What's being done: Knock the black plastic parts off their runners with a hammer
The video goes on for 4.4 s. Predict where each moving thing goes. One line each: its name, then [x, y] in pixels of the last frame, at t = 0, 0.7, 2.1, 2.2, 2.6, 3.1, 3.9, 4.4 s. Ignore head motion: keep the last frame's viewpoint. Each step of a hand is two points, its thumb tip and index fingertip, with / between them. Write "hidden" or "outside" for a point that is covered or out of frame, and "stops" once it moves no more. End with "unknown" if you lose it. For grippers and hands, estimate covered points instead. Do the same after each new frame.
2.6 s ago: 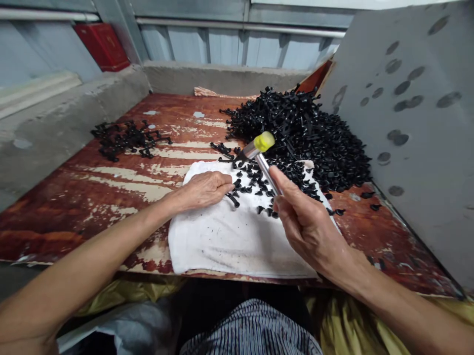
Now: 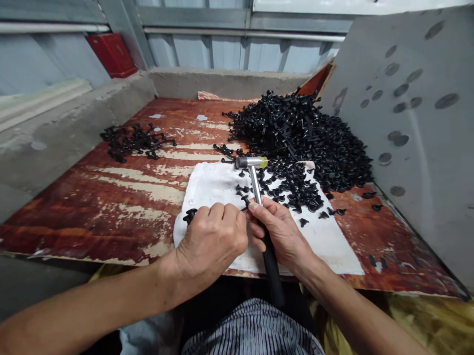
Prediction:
hammer with yellow and black tips: [261, 212] [261, 213] [270, 215] [271, 214] stops
black branched plastic piece: [207, 214] [208, 224] [208, 194] [217, 187] [218, 185] [212, 191] stops
left hand: [225, 218]/[227, 227] [231, 223]/[234, 230] [227, 179]/[218, 190] [235, 170]/[223, 180] [238, 170]/[227, 180] [232, 177]/[217, 184] [220, 185]/[214, 184] [218, 185]/[214, 184]
right hand: [247, 201]/[252, 211] [251, 209]/[250, 209] [264, 208]/[260, 211] [266, 208]/[262, 210] stops

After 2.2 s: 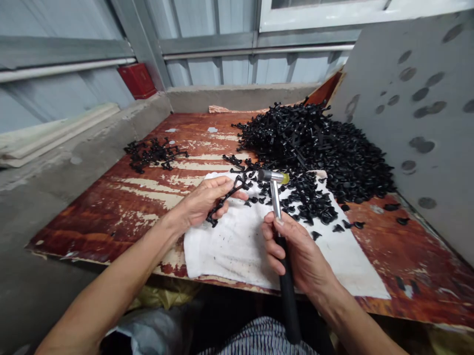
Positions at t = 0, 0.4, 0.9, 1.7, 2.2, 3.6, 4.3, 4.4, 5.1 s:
hammer with yellow and black tips: [279, 227] [281, 226] [280, 226] [279, 224] [278, 224] hidden [279, 211] [275, 214] [309, 222]
black branched plastic piece: [225, 198] [227, 195] [221, 201] [218, 201] [219, 202] [218, 203] [218, 205] [219, 204] hidden
left hand: [242, 182]/[231, 191] [246, 181]/[235, 191] [240, 188]/[226, 194] [229, 195]/[223, 194] [227, 195]/[223, 194] [229, 196]/[221, 193] [230, 196]/[221, 194] [232, 198]/[223, 196] [225, 168]/[231, 164]

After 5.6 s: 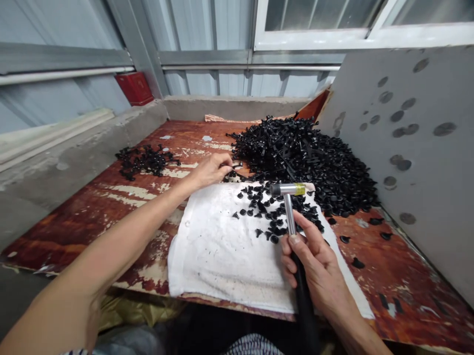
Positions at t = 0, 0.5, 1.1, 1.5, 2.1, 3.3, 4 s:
hammer with yellow and black tips: [294, 243] [267, 238] [258, 252] [282, 254] [287, 260] [280, 264] [280, 264]
black branched plastic piece: [236, 172] [236, 227] [235, 235] [219, 216] stops
left hand: [229, 170]/[232, 171] [236, 217]/[224, 217] [252, 244]/[243, 234] [232, 212]/[229, 213] stops
right hand: [288, 230]/[288, 212] [252, 233]/[256, 231] [237, 247]/[247, 242] [269, 243]/[273, 245] [277, 250]/[275, 257] [269, 254]/[263, 257] [271, 254]/[265, 261]

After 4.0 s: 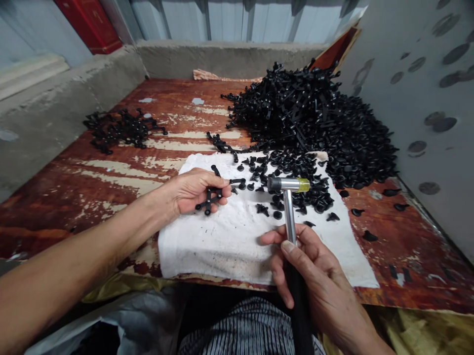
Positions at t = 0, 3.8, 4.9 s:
hammer with yellow and black tips: [292, 245] [311, 224] [287, 207]
black branched plastic piece: [215, 190] [249, 198] [245, 197]
left hand: [231, 186]/[229, 189] [243, 194]/[229, 200] [242, 197]/[230, 205]
right hand: [281, 235]/[272, 240] [307, 223]/[291, 189] [295, 214]/[272, 178]

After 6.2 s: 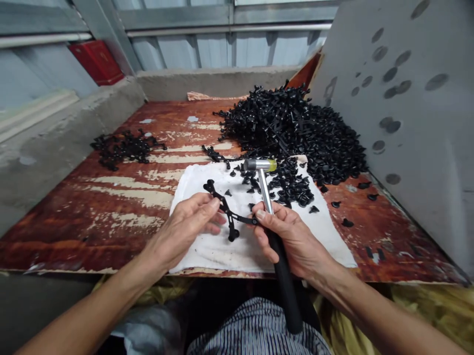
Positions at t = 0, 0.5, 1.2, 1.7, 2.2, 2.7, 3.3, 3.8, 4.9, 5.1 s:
hammer with yellow and black tips: [270, 217] [263, 206] [260, 208] [268, 214] [269, 218] [268, 218] [254, 200] [252, 204] [288, 209] [280, 208]
black branched plastic piece: [227, 212] [196, 214] [205, 212] [208, 205] [210, 205] [210, 205] [209, 202] [209, 203] [207, 205] [214, 211]
left hand: [227, 198]/[217, 205] [215, 203]/[204, 206] [221, 203]/[221, 184] [220, 195]/[213, 181] [218, 195]/[215, 182] [214, 195]/[215, 182] [214, 193]/[217, 182] [213, 194]/[215, 182] [209, 197]/[204, 204] [220, 206]/[212, 211]
right hand: [255, 210]/[257, 214] [259, 211]/[243, 199] [250, 204]/[243, 195] [258, 210]/[255, 202] [260, 213]/[259, 208] [259, 214]/[257, 209] [260, 205]/[236, 178] [261, 210]/[238, 181] [295, 216]/[269, 191] [285, 213]/[263, 189]

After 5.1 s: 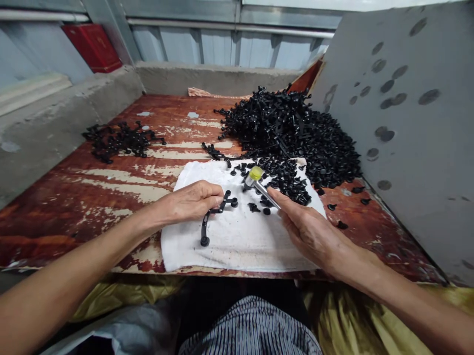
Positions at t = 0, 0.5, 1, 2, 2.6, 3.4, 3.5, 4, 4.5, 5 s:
hammer with yellow and black tips: [280, 208] [272, 205] [279, 206] [270, 197] [280, 218] [283, 217] [283, 218] [283, 218] [284, 195] [274, 194]
black branched plastic piece: [215, 209] [217, 209] [214, 199] [233, 205] [222, 184] stops
left hand: [221, 204]/[212, 209] [226, 206]/[211, 209] [225, 195]/[213, 200] [237, 198]/[224, 199] [226, 184]/[222, 186] stops
right hand: [285, 214]/[264, 189] [278, 210]/[256, 187] [276, 208]/[263, 182] [252, 190]/[258, 192] [273, 213]/[272, 218] [275, 213]/[276, 219] [275, 213]/[276, 219] [275, 214]/[275, 220] [276, 202]/[261, 166] [276, 205]/[256, 173]

